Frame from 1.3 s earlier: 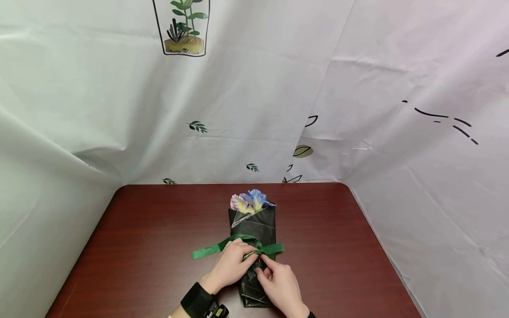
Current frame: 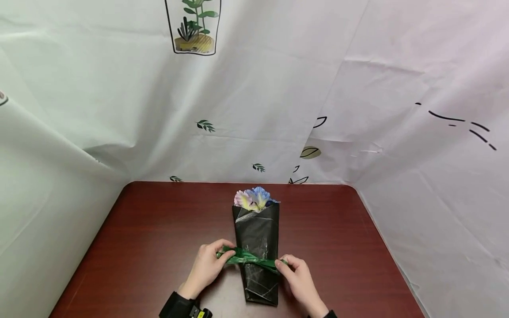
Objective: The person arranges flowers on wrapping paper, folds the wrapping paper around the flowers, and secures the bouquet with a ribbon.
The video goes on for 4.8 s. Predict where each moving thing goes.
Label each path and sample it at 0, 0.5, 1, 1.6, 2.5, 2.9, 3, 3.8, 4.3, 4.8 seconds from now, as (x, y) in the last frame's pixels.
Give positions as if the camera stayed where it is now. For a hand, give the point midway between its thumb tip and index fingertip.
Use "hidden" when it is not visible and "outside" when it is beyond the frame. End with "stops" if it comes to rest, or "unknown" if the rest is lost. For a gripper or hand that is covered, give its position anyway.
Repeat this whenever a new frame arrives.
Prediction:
flower bouquet in black wrapping paper: (258, 243) (255, 244) (254, 244) (254, 243) (252, 242) (250, 240) (250, 239) (248, 234) stops
left hand: (236, 253) (229, 256) (238, 251) (240, 261) (239, 255) (227, 254) (224, 254) (212, 256) (222, 255) (228, 263)
right hand: (280, 271) (279, 267) (263, 273) (261, 270) (262, 271) (271, 273) (277, 275) (295, 276) (289, 267) (274, 270)

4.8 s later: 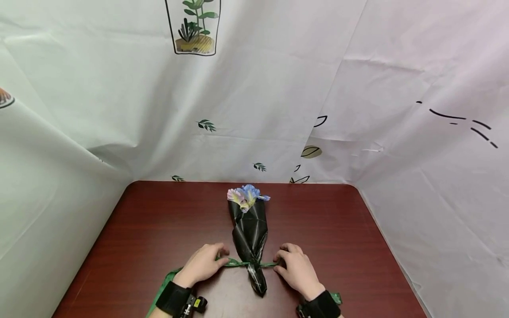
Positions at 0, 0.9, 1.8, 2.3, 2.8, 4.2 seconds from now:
green satin ribbon: (252, 264) (248, 264) (250, 263) (248, 261) (247, 260) (250, 253)
left hand: (229, 262) (225, 254) (246, 250) (243, 243) (241, 241) (243, 255)
right hand: (275, 269) (271, 270) (266, 277) (267, 276) (269, 278) (255, 232)

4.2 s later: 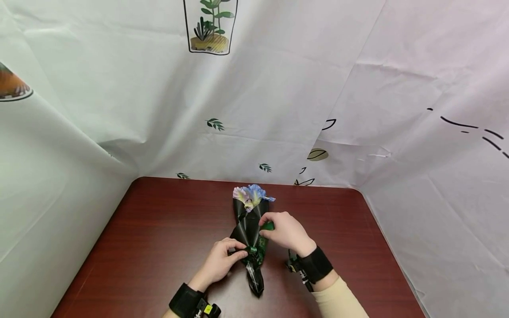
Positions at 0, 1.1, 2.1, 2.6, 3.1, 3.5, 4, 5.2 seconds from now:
green satin ribbon: (255, 254) (245, 244) (245, 253) (242, 252) (242, 253) (243, 253) (244, 253) (240, 257)
left hand: (249, 255) (248, 253) (248, 250) (221, 247) (223, 238) (237, 239) (244, 245) (211, 252)
right hand: (261, 232) (237, 244) (249, 251) (250, 250) (250, 249) (248, 247) stops

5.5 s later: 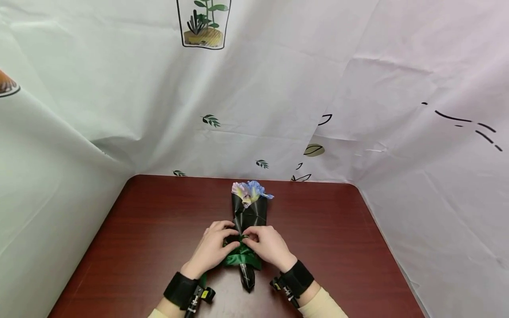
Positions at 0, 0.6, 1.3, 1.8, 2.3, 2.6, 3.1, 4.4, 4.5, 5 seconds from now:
left hand: (238, 243) (240, 244) (239, 244) (240, 244) (238, 245) (238, 245) (240, 243) (245, 238) (247, 239) (251, 247)
right hand: (243, 241) (243, 255) (228, 279) (223, 280) (232, 273) (250, 264) (263, 263) (248, 259) (249, 258) (253, 251)

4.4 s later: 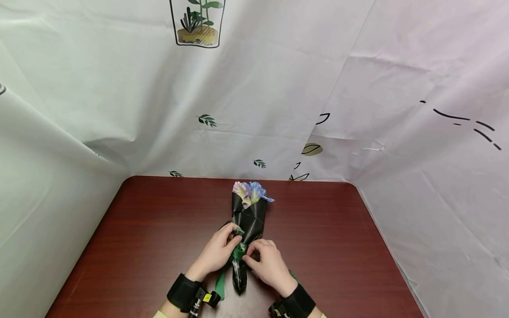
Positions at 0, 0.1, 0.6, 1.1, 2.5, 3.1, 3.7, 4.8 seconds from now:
green satin ribbon: (239, 251) (240, 252) (245, 249) (246, 250) (248, 254) stops
left hand: (243, 239) (244, 240) (249, 248) (250, 251) (248, 249) (244, 256) (235, 259) (225, 253)
right hand: (246, 261) (247, 260) (250, 252) (251, 249) (255, 254) (258, 251) (264, 249) (270, 258)

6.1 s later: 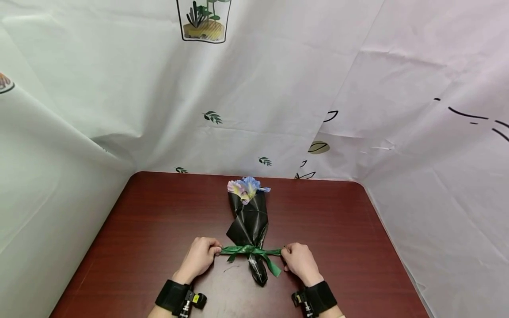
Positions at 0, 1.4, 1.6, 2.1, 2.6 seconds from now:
left hand: (221, 253) (237, 248) (235, 250) (235, 268) unknown
right hand: (288, 260) (276, 243) (271, 244) (252, 253) unknown

